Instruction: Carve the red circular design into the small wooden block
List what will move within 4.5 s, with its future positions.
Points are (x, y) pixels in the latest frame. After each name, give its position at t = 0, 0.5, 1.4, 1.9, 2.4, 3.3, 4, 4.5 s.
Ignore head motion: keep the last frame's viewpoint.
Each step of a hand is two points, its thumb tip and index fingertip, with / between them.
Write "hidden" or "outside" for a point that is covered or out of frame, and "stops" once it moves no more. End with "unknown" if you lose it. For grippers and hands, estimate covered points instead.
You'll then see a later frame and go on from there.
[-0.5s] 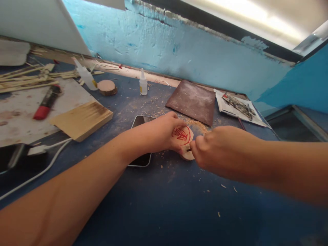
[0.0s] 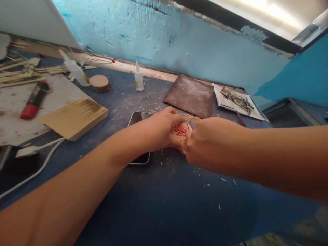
small wooden block with red circular design: (180, 133) (180, 132) (178, 133) (176, 130) (177, 133) (174, 131) (175, 132) (175, 133)
wooden-handled carving knife: hidden (194, 145) hidden hidden (202, 150) (204, 122) (200, 139) (200, 140)
left hand: (183, 148)/(186, 128) (182, 150)/(183, 122) (183, 148)/(183, 124) (184, 149)/(184, 127) (181, 150)/(181, 122) (180, 146)/(181, 123) (182, 148)/(181, 129) (185, 150)/(180, 134)

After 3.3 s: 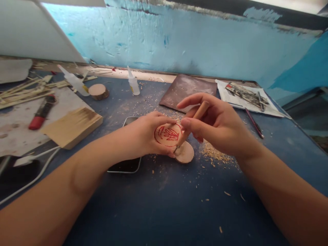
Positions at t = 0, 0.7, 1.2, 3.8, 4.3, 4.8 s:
wooden-handled carving knife: (192, 126) (184, 148) (182, 149) (186, 155) stops
left hand: (174, 153)/(177, 126) (176, 154)/(177, 132) (179, 157)/(176, 138) (179, 157)/(175, 133) stops
right hand: (177, 126)/(178, 110) (189, 121)/(184, 144) (205, 107)/(199, 147) (214, 106)/(208, 162) (202, 103)/(200, 146) (211, 104)/(205, 155)

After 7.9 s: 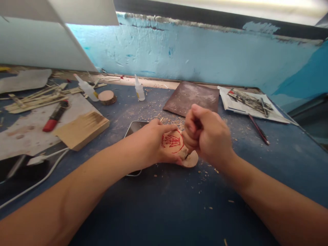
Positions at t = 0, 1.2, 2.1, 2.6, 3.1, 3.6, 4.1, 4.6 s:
small wooden block with red circular design: (173, 143) (171, 142) (173, 142) (173, 142) (176, 146) (179, 151) (177, 145) (177, 146)
wooden-handled carving knife: (188, 154) (188, 153) (184, 159) (185, 153) (186, 155) (201, 145) (200, 146) (197, 151)
right hand: (192, 105)/(197, 134) (185, 103)/(192, 131) (193, 102)/(201, 144) (195, 95)/(203, 134) (197, 115)/(207, 152) (214, 94)/(221, 125) (214, 92)/(220, 127) (209, 99)/(211, 134)

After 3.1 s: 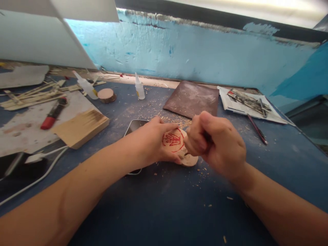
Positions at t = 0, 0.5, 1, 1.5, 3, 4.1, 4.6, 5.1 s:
small wooden block with red circular design: (176, 145) (179, 150) (177, 144) (177, 145) (173, 141) (172, 135) (171, 134) (169, 132)
wooden-handled carving knife: (187, 153) (201, 143) (201, 144) (197, 149) (198, 143) (199, 138) (190, 143) (203, 135)
right hand: (198, 113)/(208, 150) (214, 93)/(221, 124) (215, 91)/(221, 125) (210, 97)/(211, 132) (221, 75)/(221, 121) (237, 68)/(226, 121) (231, 68)/(222, 118) (244, 67)/(234, 117)

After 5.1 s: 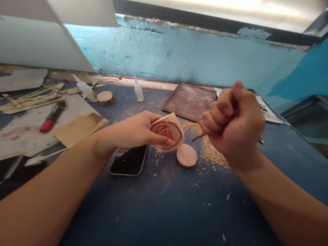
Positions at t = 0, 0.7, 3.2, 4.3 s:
small wooden block with red circular design: (168, 133) (170, 141) (170, 137) (180, 138)
wooden-handled carving knife: (200, 135) (207, 139) (210, 144) (217, 131)
left hand: (174, 146)/(178, 140) (181, 132)/(177, 128) (176, 144)/(176, 120) (182, 142)/(187, 123)
right hand: (235, 70)/(228, 117) (226, 76)/(220, 114) (202, 145)/(197, 143) (222, 108)/(221, 102)

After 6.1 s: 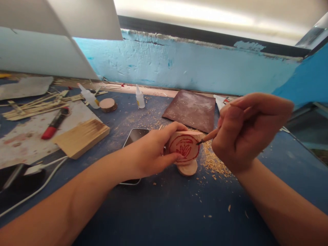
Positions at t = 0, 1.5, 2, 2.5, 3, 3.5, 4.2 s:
small wooden block with red circular design: (184, 147) (184, 147) (184, 147) (182, 146) (180, 149) (181, 146) (179, 151)
wooden-handled carving knife: hidden (214, 130) (197, 152) (206, 142) (202, 148) (198, 152) (195, 154)
left hand: (182, 155)/(190, 135) (180, 156)/(188, 136) (180, 157)/(189, 137) (182, 154)/(183, 135) (184, 137)/(179, 136) (185, 161)/(178, 127) (184, 173)/(178, 139)

